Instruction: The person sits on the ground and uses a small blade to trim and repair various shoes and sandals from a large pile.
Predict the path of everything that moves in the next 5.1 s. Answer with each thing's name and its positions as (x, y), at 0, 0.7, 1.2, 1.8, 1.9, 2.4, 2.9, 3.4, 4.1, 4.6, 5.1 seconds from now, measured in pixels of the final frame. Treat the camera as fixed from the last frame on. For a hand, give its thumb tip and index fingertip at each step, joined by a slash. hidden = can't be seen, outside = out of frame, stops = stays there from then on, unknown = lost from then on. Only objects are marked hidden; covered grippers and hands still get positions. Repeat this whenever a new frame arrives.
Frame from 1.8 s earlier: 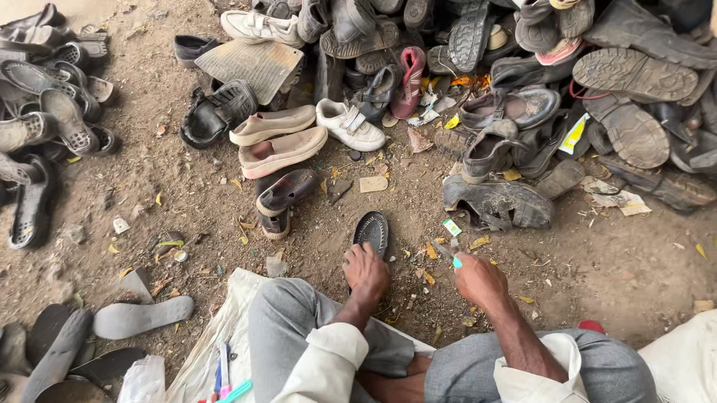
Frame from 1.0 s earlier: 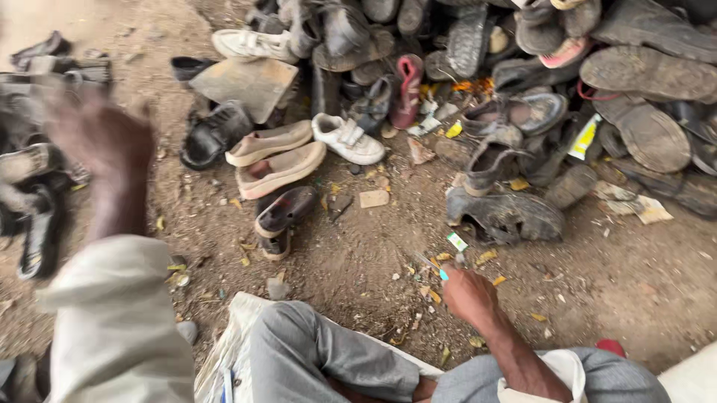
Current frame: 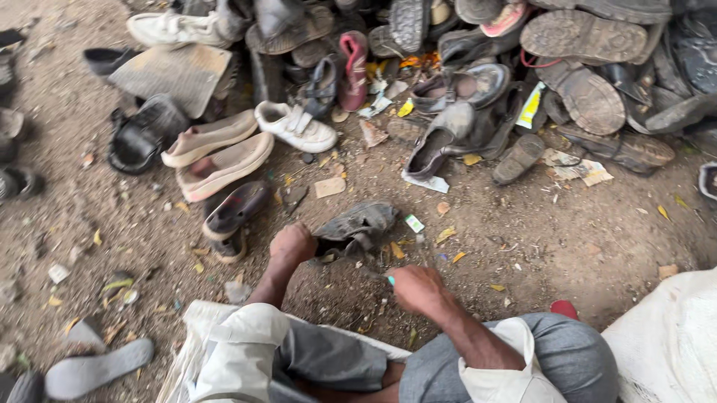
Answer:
knife with teal handle: (384, 278) (418, 240) (417, 246) (424, 244) (425, 245) (419, 246) (412, 242) (407, 244) (400, 252) (394, 258) (388, 268)
dusty worn black shoe: (354, 231) (336, 243) (340, 239) stops
left hand: (311, 234)/(305, 235) (393, 227)/(395, 221) (391, 221)/(391, 219) (396, 242)/(383, 216) (389, 237)/(382, 227) (394, 213)/(379, 225) (395, 215)/(377, 223) (394, 222)/(376, 229) (395, 217)/(378, 227) stops
right hand: (405, 289)/(396, 284) (421, 250)/(427, 245) (423, 256)/(427, 248) (432, 258)/(436, 255) (432, 259)/(437, 256) (427, 257)/(430, 256) (422, 254)/(424, 249) (412, 249)/(411, 248) (402, 258)/(403, 253) (392, 265)/(394, 265) (388, 275)/(384, 274)

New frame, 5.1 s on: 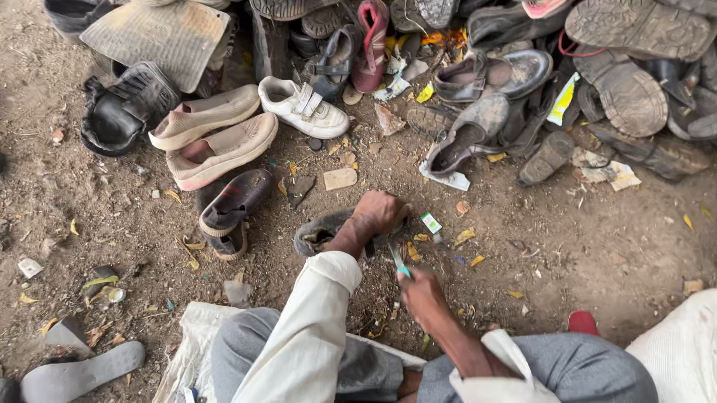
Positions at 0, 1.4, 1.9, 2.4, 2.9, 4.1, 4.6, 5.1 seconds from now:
knife with teal handle: (400, 265) (388, 241) (390, 264) (387, 272) (377, 286) (379, 311) (379, 286) (392, 300)
dusty worn black shoe: (345, 229) (364, 232) (356, 238) (354, 240) (359, 247) (365, 235) stops
left hand: (409, 207)/(390, 217) (386, 210)/(366, 212) (383, 211)/(367, 212) (384, 214)/(367, 210) (378, 214)/(364, 218) (371, 202)/(358, 207) (384, 248)/(353, 225) (377, 231)/(360, 229)
right hand: (400, 274)/(395, 271) (387, 248)/(388, 248) (393, 274)/(395, 277) (384, 277)/(385, 283) (379, 291)/(375, 291) (380, 320)/(380, 319) (378, 294)/(381, 289) (395, 307)/(391, 308)

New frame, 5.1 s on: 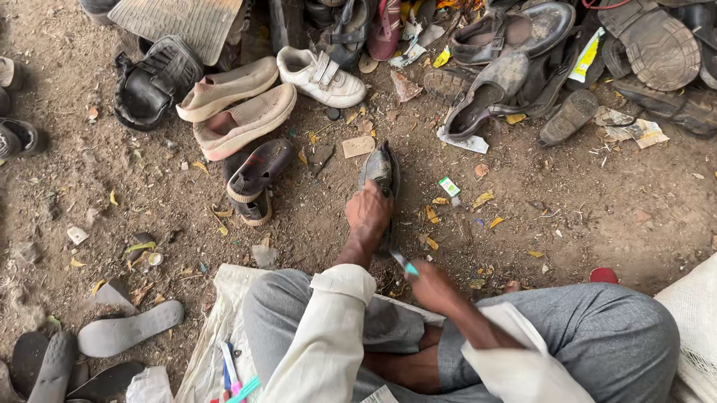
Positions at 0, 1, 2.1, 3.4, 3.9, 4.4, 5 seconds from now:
knife with teal handle: (406, 264) (391, 262) (426, 256) (423, 224) (418, 224) (414, 235) (416, 262)
dusty worn black shoe: (379, 196) (374, 193) (370, 199) (370, 230) stops
left hand: (390, 196)/(373, 194) (388, 185)/(371, 196) (427, 227)/(413, 200) (406, 206)/(393, 199) (404, 197)/(387, 195) (402, 193)/(386, 198) (397, 194)/(384, 201)
right hand: (408, 270)/(405, 272) (387, 280)/(389, 281) (423, 259)/(423, 257) (420, 231)/(427, 236) (414, 228)/(420, 232) (409, 242)/(416, 244) (415, 272)/(421, 273)

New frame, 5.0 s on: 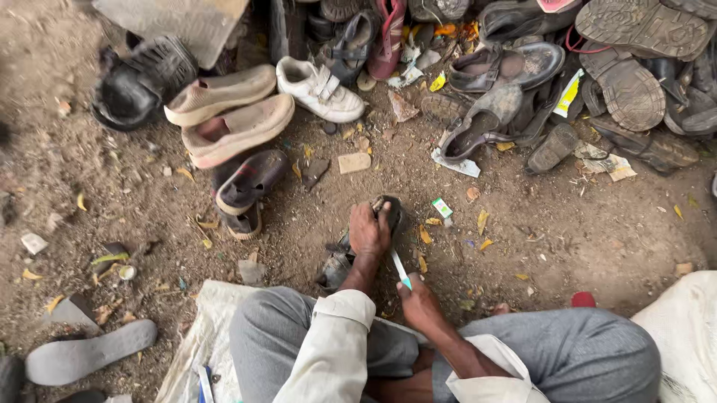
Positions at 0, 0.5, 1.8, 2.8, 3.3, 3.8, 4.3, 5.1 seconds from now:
knife with teal handle: (402, 273) (395, 276) (387, 248) (389, 264) (386, 267) (385, 299) (396, 275) (398, 267)
dusty worn black shoe: (361, 242) (365, 240) (373, 234) (369, 229) (368, 227) (371, 229) (372, 242) (358, 243)
left hand: (388, 205)/(374, 212) (381, 198)/(370, 206) (396, 208)/(368, 172) (391, 207)/(362, 171) (392, 201)/(362, 167) (391, 199)/(361, 167) (370, 186)/(333, 177) (393, 227)/(381, 226)
right hand: (401, 283)/(406, 285) (396, 281)/(399, 281) (385, 251)/(390, 260) (389, 273)/(394, 285) (386, 277)/(391, 294) (387, 311)/(393, 323) (393, 280)/(401, 295) (397, 274)/(405, 284)

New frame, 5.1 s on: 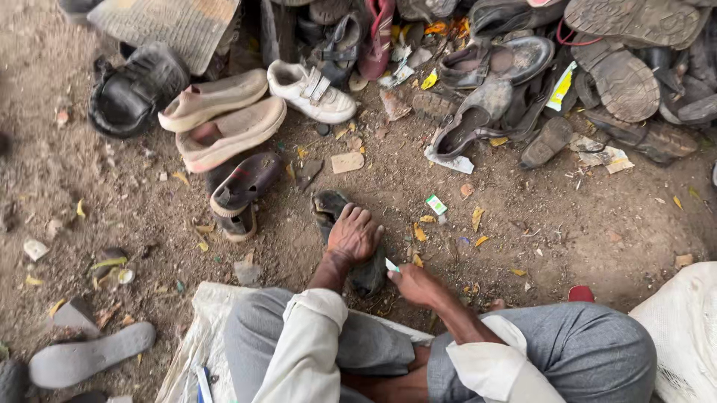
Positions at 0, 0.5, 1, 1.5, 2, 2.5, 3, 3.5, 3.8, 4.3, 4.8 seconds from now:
knife with teal handle: (392, 266) (395, 274) (401, 282) (398, 299) (381, 288) (413, 274) (397, 252) (406, 248) (454, 246) (434, 225) (409, 235)
dusty worn black shoe: (351, 243) (352, 235) (352, 228) (353, 234) (355, 230) (352, 230) (355, 228) (355, 228) (348, 224) (305, 216) hidden
black leather shoe upper: hidden hidden hidden hidden hidden (352, 224) (14, 367) hidden hidden hidden hidden
left hand: (384, 227)/(373, 226) (379, 215)/(371, 218) (376, 204)/(368, 210) (375, 201)/(368, 208) (376, 198)/(368, 205) (319, 180)/(327, 187) (95, 307)/(102, 299) (234, 284)/(232, 278) (344, 223)/(334, 234) (303, 230)/(293, 223) (388, 159)/(376, 147)
right hand: (391, 273)/(400, 283) (394, 282)/(402, 293) (400, 297)/(407, 306) (398, 309)/(404, 321) (379, 296)/(383, 311) (415, 288)/(427, 292) (402, 269)/(411, 270) (412, 266)/(421, 260) (452, 262)/(461, 261) (437, 243)/(443, 246) (420, 257)/(425, 251)

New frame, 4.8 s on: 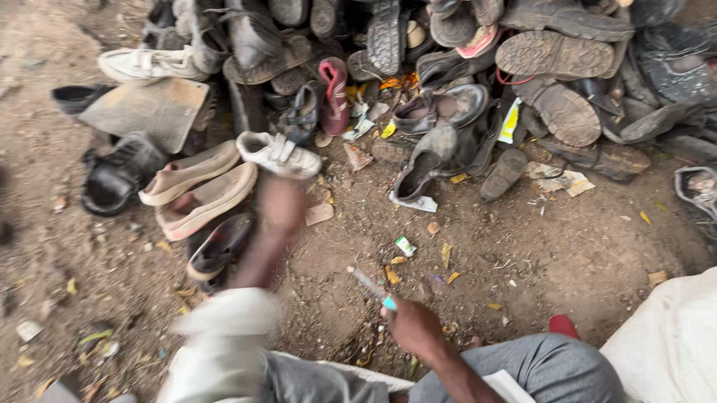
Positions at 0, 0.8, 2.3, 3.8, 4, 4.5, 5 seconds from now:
knife with teal handle: (375, 291) (378, 311) hidden (349, 297) (350, 290) (345, 309) (353, 300)
small grey strap shoe: (426, 163) (333, 247) (327, 260) (333, 260) (334, 254) (333, 260) (324, 252)
left hand: (348, 219)/(337, 209) (325, 274)/(326, 264) (338, 275)/(341, 271) (335, 274)/(344, 263) (338, 268)/(343, 258) (333, 271)/(341, 260) (338, 281)/(336, 271)
right hand: (386, 313)/(393, 306) (384, 330)/(390, 335) (361, 290)/(367, 295) (351, 301)/(349, 317) (348, 293)/(349, 305) (343, 313)/(340, 325) (349, 303)/(352, 315)

